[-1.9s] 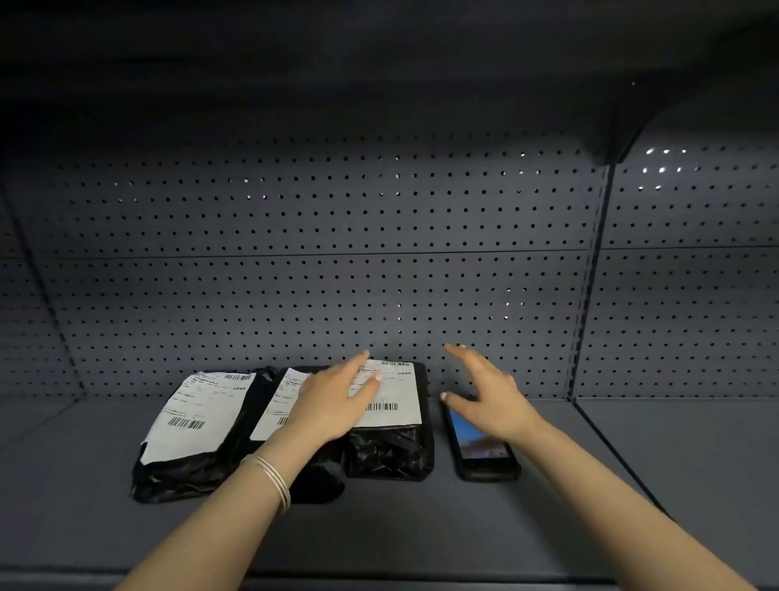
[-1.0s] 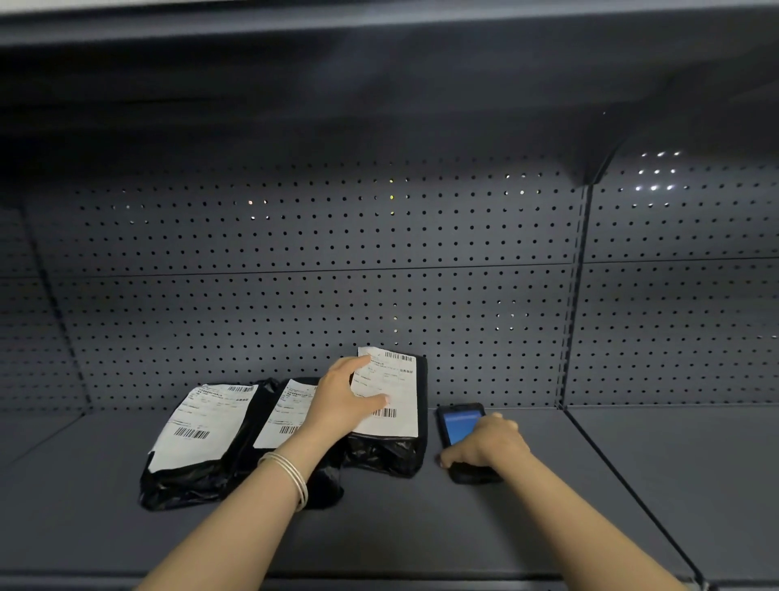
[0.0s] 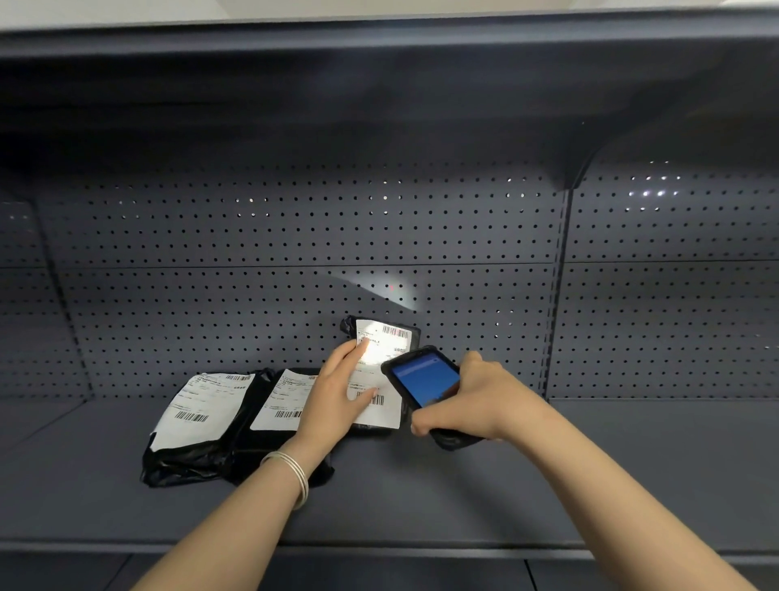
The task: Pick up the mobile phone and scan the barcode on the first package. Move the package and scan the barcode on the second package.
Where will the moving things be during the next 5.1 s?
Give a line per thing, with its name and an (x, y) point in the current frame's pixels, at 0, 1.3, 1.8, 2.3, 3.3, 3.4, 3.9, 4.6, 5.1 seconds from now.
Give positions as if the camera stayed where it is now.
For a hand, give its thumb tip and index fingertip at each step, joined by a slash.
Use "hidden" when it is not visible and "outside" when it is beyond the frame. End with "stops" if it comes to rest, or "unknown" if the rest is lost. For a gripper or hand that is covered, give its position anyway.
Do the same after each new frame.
black mobile phone with blue screen: (431, 394) (445, 390) (437, 386) (378, 377) (308, 357) (302, 353) (291, 392) (329, 420) (303, 403)
small black package with white label: (379, 375) (379, 375) (384, 401) (365, 435) stops
boxy black package with white label: (282, 422) (282, 422) (282, 422) (282, 422) (288, 408) (281, 399) (264, 394) (268, 407) (269, 395)
left hand: (374, 390)/(365, 340) (373, 390)/(362, 341) (376, 388)/(360, 355) (314, 377)/(306, 349) (284, 353)/(276, 366) (281, 345)/(274, 357) (263, 347)/(256, 358) (270, 355)/(265, 365) (269, 341)/(267, 344)
right hand: (413, 428)/(451, 389) (427, 422)/(471, 394) (417, 413)/(453, 387) (367, 412)/(399, 379) (306, 386)/(342, 356) (301, 385)/(336, 355) (284, 443)/(346, 395) (310, 479)/(388, 413) (295, 457)/(361, 402)

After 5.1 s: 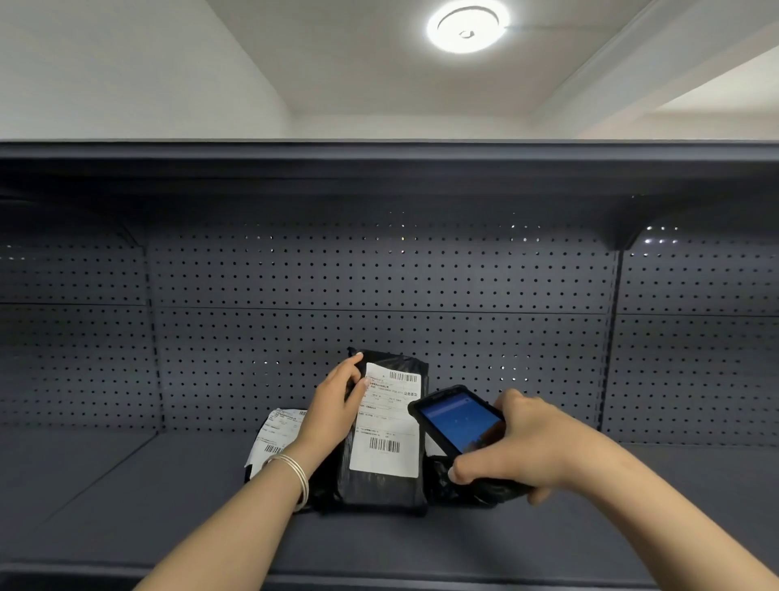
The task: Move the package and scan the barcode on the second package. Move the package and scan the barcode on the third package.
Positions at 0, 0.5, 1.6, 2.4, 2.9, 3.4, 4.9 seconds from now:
black mobile phone with blue screen: (470, 436) (426, 415) (324, 417) (330, 416) (357, 444) (365, 444) (419, 400)
boxy black package with white label: (386, 430) (381, 448) (379, 474) stops
crinkled black package with white label: (278, 451) (278, 451) (291, 460) (283, 429) (284, 438) (288, 434) (296, 459)
left hand: (368, 380)/(362, 383) (367, 401)/(359, 409) (278, 426)/(284, 410) (277, 401)/(284, 371) (271, 417)/(281, 388) (274, 413)/(284, 382) (346, 389)/(344, 366)
right hand: (454, 484)/(487, 438) (400, 449)/(443, 418) (305, 441)/(337, 420) (311, 456)/(347, 418) (336, 496)/(378, 431) (345, 495)/(385, 433) (405, 428)/(435, 405)

